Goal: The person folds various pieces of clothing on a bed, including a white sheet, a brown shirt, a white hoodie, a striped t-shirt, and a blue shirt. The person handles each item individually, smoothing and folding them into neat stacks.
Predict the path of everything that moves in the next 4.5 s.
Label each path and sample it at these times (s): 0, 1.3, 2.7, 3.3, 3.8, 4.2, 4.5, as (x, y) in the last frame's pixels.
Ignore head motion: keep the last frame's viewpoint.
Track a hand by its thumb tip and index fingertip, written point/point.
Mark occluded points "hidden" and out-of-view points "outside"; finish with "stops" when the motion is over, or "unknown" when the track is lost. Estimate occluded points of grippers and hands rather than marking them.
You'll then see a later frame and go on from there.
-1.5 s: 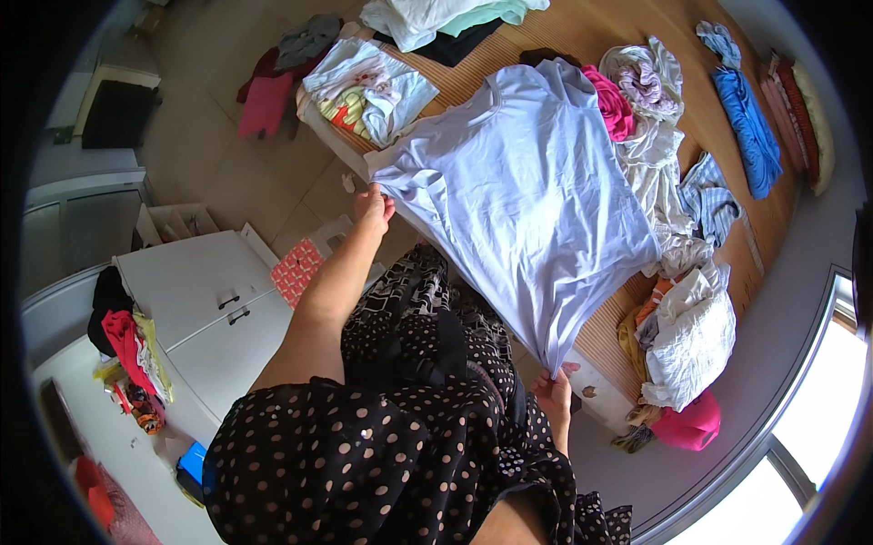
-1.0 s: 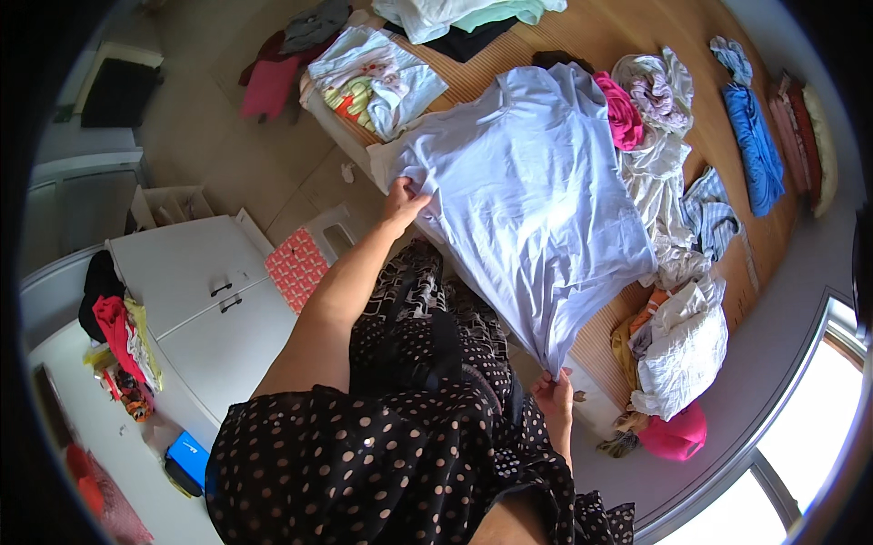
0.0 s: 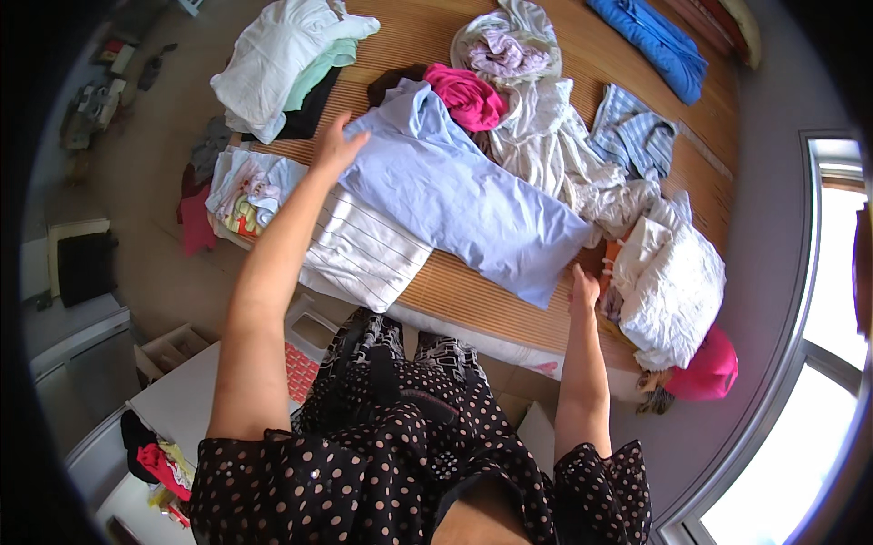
light blue t-shirt: (457, 198) (430, 234) (271, 14) (267, 52) stops
small pale pink garment: (505, 54) (505, 54) (505, 54) (505, 54) (491, 61) (449, 41) (443, 43)
left hand: (366, 133)/(347, 112) (317, 236)/(316, 234) (190, 37)/(226, 12) (371, 88)/(371, 95) (471, 36)/(474, 37) (418, 18)/(442, 23) (411, 20)/(433, 24)
right hand: (577, 262)/(574, 270) (567, 305)/(567, 295) (496, 286)/(512, 263) (493, 284)/(504, 273) stops

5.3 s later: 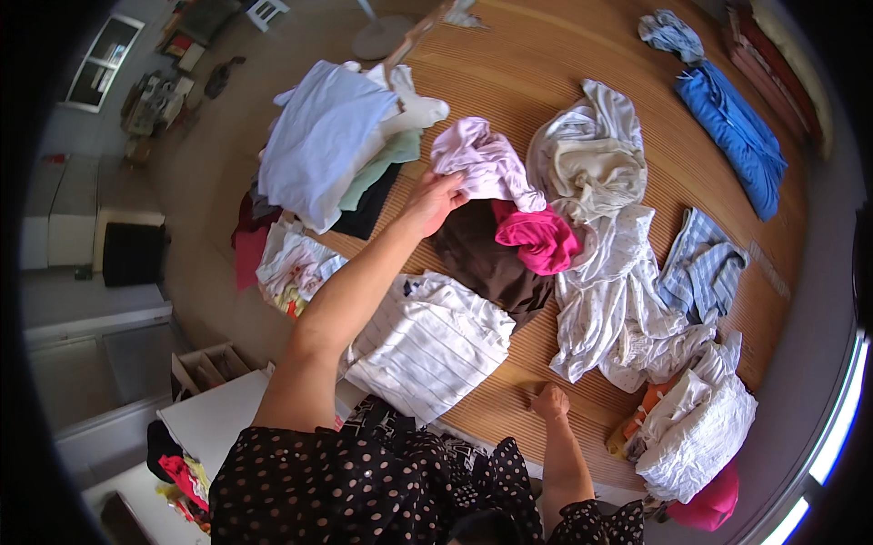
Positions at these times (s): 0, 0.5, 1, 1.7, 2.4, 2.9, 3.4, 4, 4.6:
small pale pink garment: (480, 161) (343, 286) (175, 220) (240, 249) hidden hidden hidden hidden hidden
small beige garment: (597, 174) (597, 174) (597, 174) (597, 174) (594, 166) (598, 207) (763, 247) (733, 261) (733, 261)
white long-sleeved top: (595, 123) (595, 123) (595, 123) (595, 123) (595, 123) (595, 123) (595, 123) (559, 164) (532, 415)
left hand: (461, 175)/(460, 163) (320, 284)/(325, 268) (174, 239)/(173, 234) (235, 256)/(236, 247) (554, 170)/(551, 157) (577, 245)/(581, 241) (732, 261)/(738, 228) (476, 91)/(482, 84) (422, 502)/(459, 500)
right hand: (529, 407)/(545, 395) (534, 405)/(547, 391) (537, 398)/(548, 382) (538, 406)/(548, 396) (530, 397)/(537, 392) (531, 397)/(535, 392) (529, 398)/(536, 391) (531, 397)/(537, 393) (559, 393)/(531, 389)

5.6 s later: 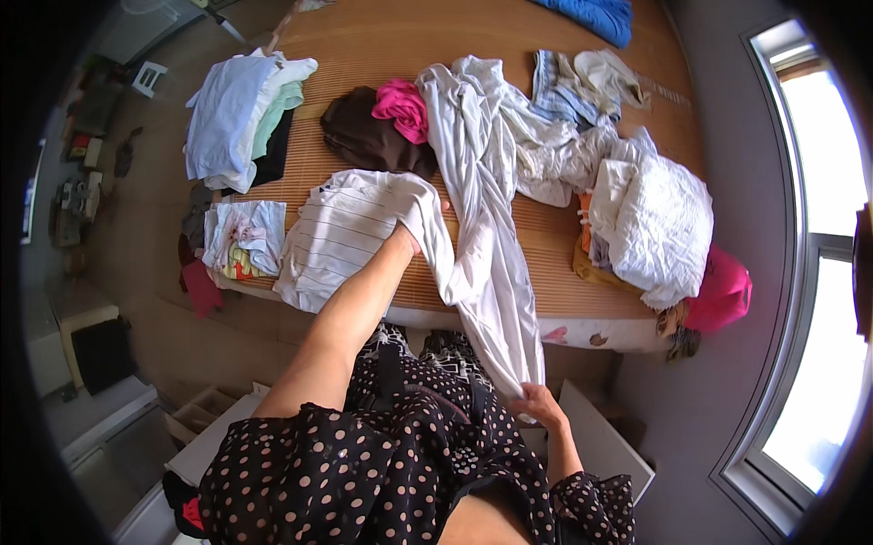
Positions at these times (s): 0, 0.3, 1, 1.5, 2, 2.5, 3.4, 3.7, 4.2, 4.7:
white long-sleeved top: (480, 232) (484, 246) (481, 253) (495, 214) (512, 219) (502, 129) (399, 247) (434, 223) (434, 230) (434, 234)
hot pink garment: (401, 109) (401, 109) (401, 109) (401, 109) (401, 109) (401, 109) (401, 109) (401, 109) (434, 116) (417, 119)
left hand: (430, 194)/(441, 202) (351, 222)/(364, 220) (276, 268)/(283, 261) (471, 349)/(479, 349) (477, 155)/(472, 157) (343, 43)/(358, 36) (278, 268)/(267, 265) (353, 191)/(344, 164) (417, 96)/(412, 99) (441, 147)/(444, 119)
right hand: (514, 402)/(517, 398) (515, 390)/(521, 384) (569, 357)/(568, 354) (489, 338)/(488, 317) (595, 487)/(591, 477) (656, 425)/(656, 416) (566, 308)/(576, 298) (504, 295)/(520, 282) (499, 286)/(520, 277) (497, 286)/(512, 279)

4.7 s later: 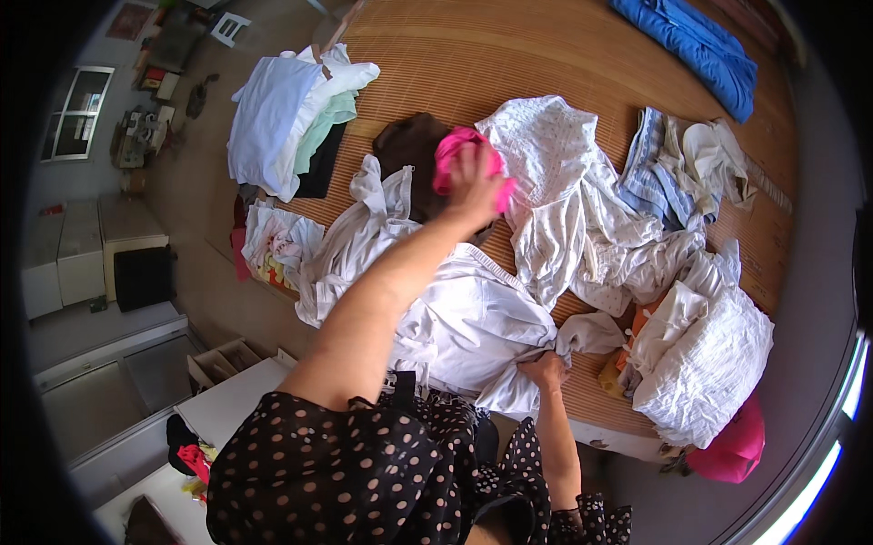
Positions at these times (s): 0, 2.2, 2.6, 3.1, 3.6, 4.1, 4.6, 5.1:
white long-sleeved top: (457, 320) (490, 413) stops
hot pink garment: (471, 168) (695, 242) stops
white floral-print blouse: (566, 204) (314, 347) (402, 315) (407, 330) (406, 354) (363, 391) (447, 328) (410, 318)
left hand: (494, 206)/(503, 173) (215, 363)/(232, 340) (284, 371)/(282, 361) (305, 380)/(314, 374) (336, 417)/(356, 408) (389, 357)/(408, 342) (367, 335)/(389, 339) (287, 311)/(310, 302)
right hand: (519, 364)/(539, 357) (415, 312)/(407, 308) (488, 380)/(491, 386) (499, 387)/(502, 379) (369, 418)/(378, 406) (283, 499)/(282, 496) (550, 413)/(568, 405) (464, 415)/(465, 408)

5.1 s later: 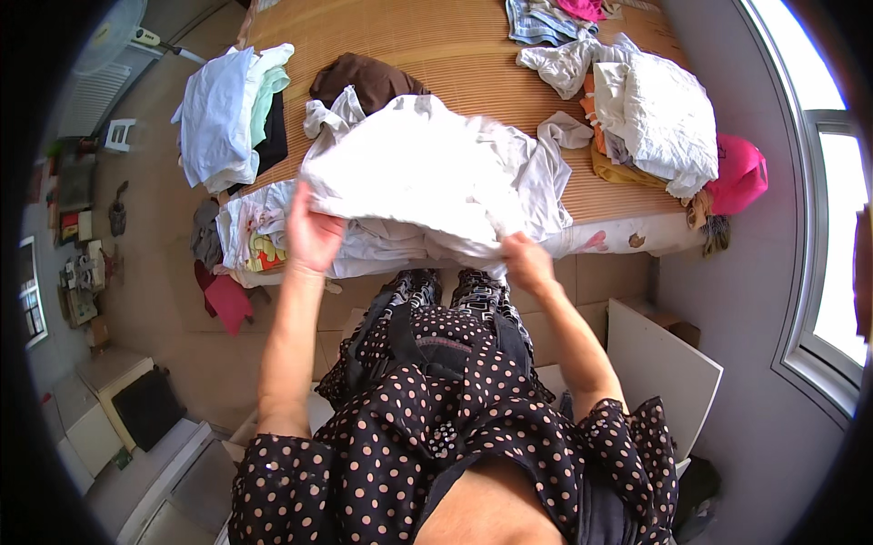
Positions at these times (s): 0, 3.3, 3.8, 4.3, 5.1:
white floral-print blouse: (416, 170) (452, 201) (461, 188) (471, 192) (475, 175)
right hand: (510, 256)/(507, 250) (556, 204)/(544, 197) (550, 230)/(535, 215) (636, 202)/(643, 196) (478, 206)/(485, 205)

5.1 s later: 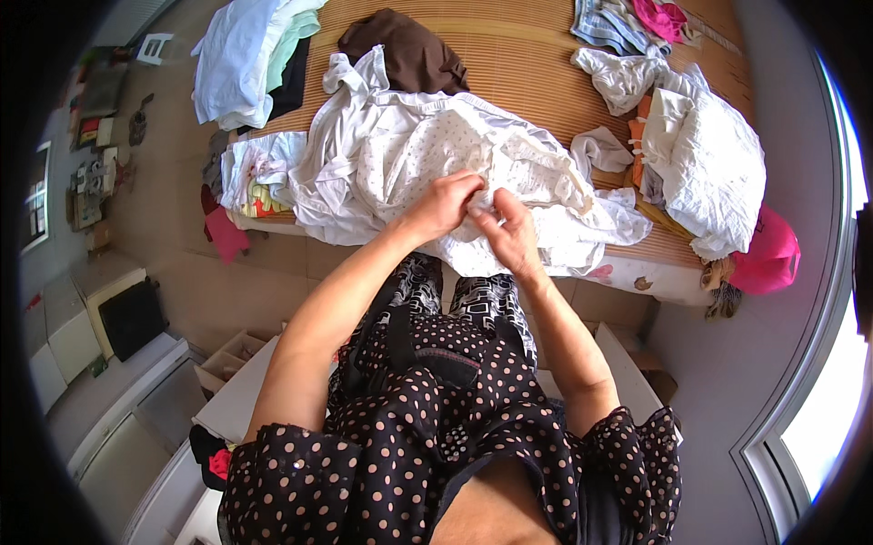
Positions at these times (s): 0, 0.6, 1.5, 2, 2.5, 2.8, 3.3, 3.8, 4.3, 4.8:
white floral-print blouse: (484, 177) (498, 214) (423, 183) (458, 190) (491, 144) outside (482, 8) (428, 141) (430, 152) (464, 154)
left hand: (470, 195)/(480, 189) (492, 195)/(498, 185) (231, 182)/(228, 175) (362, 148)/(363, 135) (225, 19)/(235, 6) unknown
right hand: (476, 216)/(486, 215) (407, 314)/(400, 291) (575, 188)/(577, 180) (600, 198)/(601, 192) (830, 171)/(829, 153) unknown

